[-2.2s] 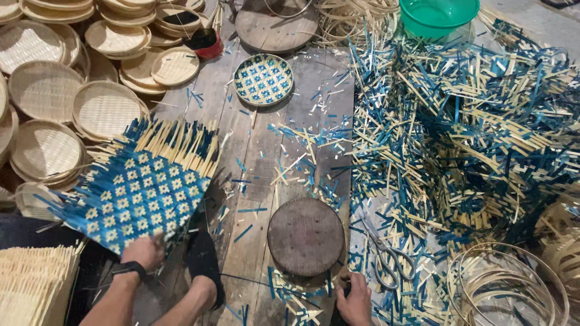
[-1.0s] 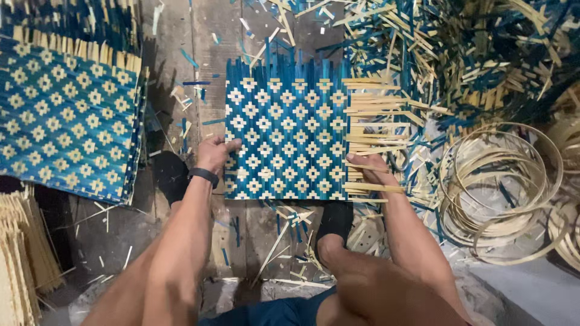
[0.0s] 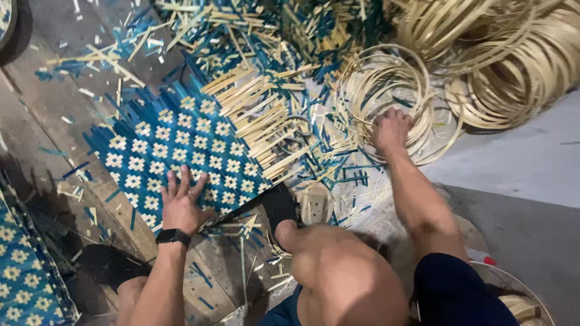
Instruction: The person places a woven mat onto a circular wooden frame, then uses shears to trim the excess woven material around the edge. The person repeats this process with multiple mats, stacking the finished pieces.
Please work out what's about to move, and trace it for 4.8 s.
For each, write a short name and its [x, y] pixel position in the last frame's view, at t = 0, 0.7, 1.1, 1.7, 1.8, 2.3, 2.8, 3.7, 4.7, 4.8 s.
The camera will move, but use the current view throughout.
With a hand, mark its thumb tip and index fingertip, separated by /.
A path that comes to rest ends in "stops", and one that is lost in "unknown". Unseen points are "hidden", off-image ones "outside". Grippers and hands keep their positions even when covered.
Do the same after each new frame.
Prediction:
blue and cream woven mat with long fringe: [181, 158] [198, 146] stops
thin bamboo hoop: [388, 104] [201, 110] [147, 202] [173, 227] [171, 219] [178, 225] [162, 185] [188, 158] [190, 156] [193, 161]
left hand: [214, 214]/[207, 174] [70, 145]/[108, 146] [149, 275]/[135, 259] [44, 243]/[67, 268] [44, 242]/[70, 262] [66, 231]/[86, 252] [82, 226]/[104, 236] [147, 185]/[140, 183] [154, 186]/[146, 181] [153, 187]/[146, 182]
right hand: [377, 121]/[375, 118] [280, 187]/[267, 167] [153, 131]/[142, 158] [192, 140]/[234, 161] [201, 127]/[225, 160] [209, 139]/[240, 161] [220, 124]/[215, 143] [228, 132]/[228, 126] [227, 130]/[229, 128] [223, 132]/[225, 130]

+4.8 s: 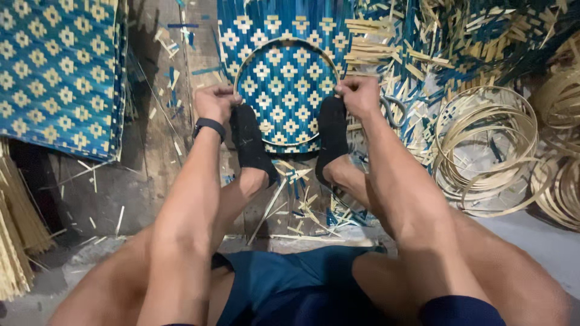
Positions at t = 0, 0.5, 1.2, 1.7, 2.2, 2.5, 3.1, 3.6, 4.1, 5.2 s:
blue and cream woven mat with long fringe: [286, 84] [294, 84] [285, 94] [286, 110] [286, 108] [295, 109] [293, 111] [282, 46] [276, 106] [274, 112]
thin bamboo hoop: [288, 92] [289, 80] [285, 80] [287, 93] [289, 94] [297, 89] [293, 98] [290, 54] [284, 109] [283, 102]
round wooden mold: hidden hidden hidden hidden hidden hidden hidden [297, 70] [284, 108] [283, 102]
large metal shears: [390, 109] [390, 109] [390, 109] [390, 109] [390, 109] [390, 109] [390, 109] [390, 109] [374, 127] [342, 129]
left hand: [237, 95]/[233, 86] [272, 30]/[271, 23] [279, 31]/[280, 28] [282, 32]/[278, 41] [282, 37]/[275, 48] [253, 36]/[246, 27] [241, 61]/[246, 78] [271, 82]/[244, 70] [260, 154]/[280, 120] [310, 118]/[297, 78]
right hand: [336, 82]/[338, 81] [270, 122]/[256, 95] [280, 77]/[279, 56] [314, 38]/[321, 31] [315, 38]/[320, 43] [261, 38]/[276, 46] [260, 36]/[277, 28] [456, 99]/[459, 103] [374, 138]/[384, 122] [352, 133]/[361, 126]

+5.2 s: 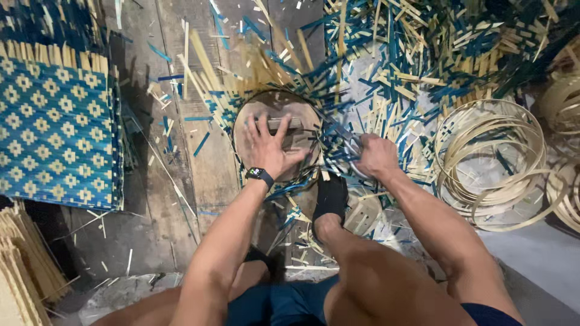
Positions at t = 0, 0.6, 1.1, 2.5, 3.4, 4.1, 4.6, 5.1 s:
blue and cream woven mat with long fringe: [276, 134] [282, 132] [284, 135] [280, 137] [276, 139] [279, 145] [278, 149] [275, 147]
thin bamboo hoop: [277, 139] [282, 138] [284, 141] [280, 140] [277, 143] [280, 148] [278, 151] [275, 150]
round wooden mold: [277, 139] [282, 138] [284, 141] [280, 140] [277, 143] [280, 148] [278, 151] [275, 150]
large metal shears: [344, 152] [336, 110] [338, 107] hidden [325, 105] [317, 116] [309, 113] [307, 112]
left hand: [307, 151]/[289, 114] [303, 158]/[297, 120] [297, 171]/[304, 131] [299, 161]/[285, 116] [295, 164]/[282, 114] [306, 164]/[295, 124] [303, 155]/[300, 142] [307, 166]/[298, 159]
right hand: [355, 156]/[364, 147] [347, 123]/[362, 108] [350, 117]/[361, 102] [348, 107]/[358, 93] [341, 123]/[356, 114] [339, 120]/[340, 102] [333, 124]/[339, 105] [332, 126]/[346, 120]

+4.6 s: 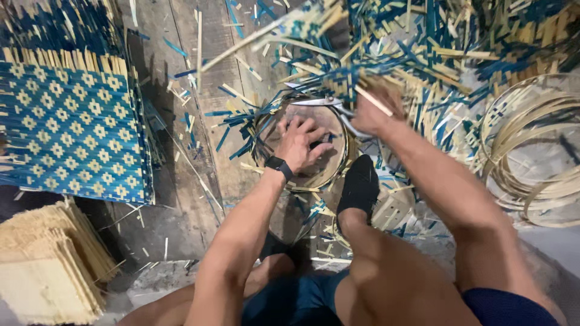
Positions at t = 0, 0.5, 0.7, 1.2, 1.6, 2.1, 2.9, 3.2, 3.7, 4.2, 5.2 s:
thin bamboo hoop: [301, 145] [298, 143] [297, 143] [298, 141] [298, 141] [298, 144] [298, 146] [301, 148] [300, 160] [308, 164] [311, 154]
round wooden mold: [301, 145] [297, 143] [297, 143] [298, 141] [298, 141] [298, 144] [298, 146] [301, 148] [300, 161] [308, 164] [311, 155]
large metal shears: [333, 103] [331, 102] [352, 104] [355, 102] [361, 113] [354, 106] [362, 108] [468, 68] [447, 60] [423, 98] [423, 98]
left hand: [327, 148]/[324, 135] [332, 160]/[322, 153] [320, 140]/[301, 122] [321, 152]/[309, 124] [321, 153]/[309, 127] [320, 163]/[313, 136] [312, 173]/[316, 151] [318, 171]/[318, 151] [291, 118]/[277, 113] [318, 111]/[312, 110] [270, 141]/[266, 140]
right hand: [360, 114]/[367, 93] [359, 116]/[374, 109] [373, 112]/[386, 105] [369, 108]/[385, 96] [376, 127]/[388, 107] [374, 118]/[381, 106] [366, 105]/[378, 101] [457, 113]/[460, 107] [433, 78]/[449, 76] [386, 140]/[390, 137] [357, 152]/[360, 150]

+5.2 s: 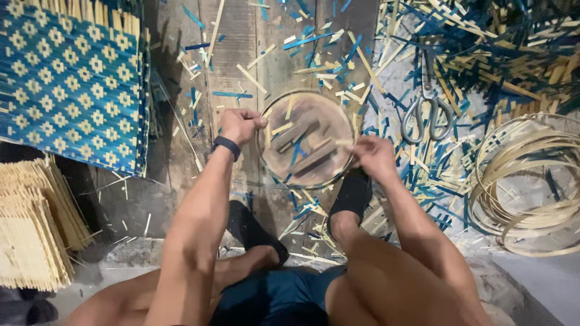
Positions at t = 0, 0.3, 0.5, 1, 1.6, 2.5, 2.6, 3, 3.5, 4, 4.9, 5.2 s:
blue and cream woven mat with long fringe: hidden hidden hidden [318, 98] [294, 116] hidden hidden hidden hidden hidden hidden hidden
blue and cream woven mat with short fringe: [71, 91] [71, 91] [71, 91] [71, 91] [71, 91] [71, 91] [71, 91] [49, 88] [296, 113] [288, 105] stops
thin bamboo hoop: [305, 139] [305, 106] [302, 99] [324, 105] [294, 116] hidden hidden hidden hidden hidden hidden hidden
thin bamboo hoop: [530, 165] [530, 165] [530, 165] [530, 165] [530, 165] [530, 165] [530, 165] [530, 165] [530, 165] [530, 165] outside [468, 98]
round wooden mold: [305, 139] [305, 106] [302, 99] [332, 110] [421, 136] [279, 117] [279, 117] [279, 117] hidden hidden hidden hidden
left hand: [264, 119]/[260, 117] [285, 152]/[282, 153] [288, 148]/[288, 148] [292, 150]/[279, 137] [258, 139]/[258, 133] [178, 108]/[143, 98] [139, 112]/[94, 106] [103, 122]/[93, 117] [289, 186]/[296, 167] [227, 120]/[219, 114] [193, 112]/[169, 100] [268, 91]/[289, 86]
right hand: [352, 142]/[355, 140] [351, 128]/[352, 129] [348, 124]/[352, 126] [346, 115]/[340, 107] [449, 109]/[416, 95] [349, 134]/[340, 132] [355, 137]/[346, 137] [362, 144]/[353, 145] [384, 115]/[367, 109] [351, 124]/[349, 111] [544, 210]/[546, 207] [501, 222]/[493, 220]

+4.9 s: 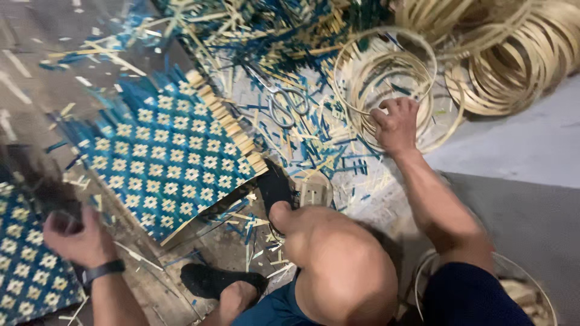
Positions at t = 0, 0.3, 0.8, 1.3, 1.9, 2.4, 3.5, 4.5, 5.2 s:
blue and cream woven mat with short fringe: [168, 161] [168, 161] [168, 161] [168, 161] [168, 161] [168, 161] [168, 161] [159, 144] [153, 141]
thin bamboo hoop: [385, 74] [235, 83] [145, 149] [65, 168] [147, 179] [167, 153] [168, 146] stops
left hand: [93, 207]/[65, 210] [112, 143]/[136, 135] [46, 194]/[74, 207] [129, 207]/[127, 201] [37, 196]/[56, 216] [121, 181]/[116, 181] [137, 180]/[131, 183] [128, 116]/[128, 116] [134, 115]/[137, 114]
right hand: [373, 119]/[371, 116] [310, 132]/[299, 133] [192, 62]/[208, 97] [141, 122]/[126, 138] [174, 110]/[199, 130] [207, 124]/[207, 116] [202, 113]/[198, 105] [189, 196]/[157, 170] [163, 136]/[147, 122]

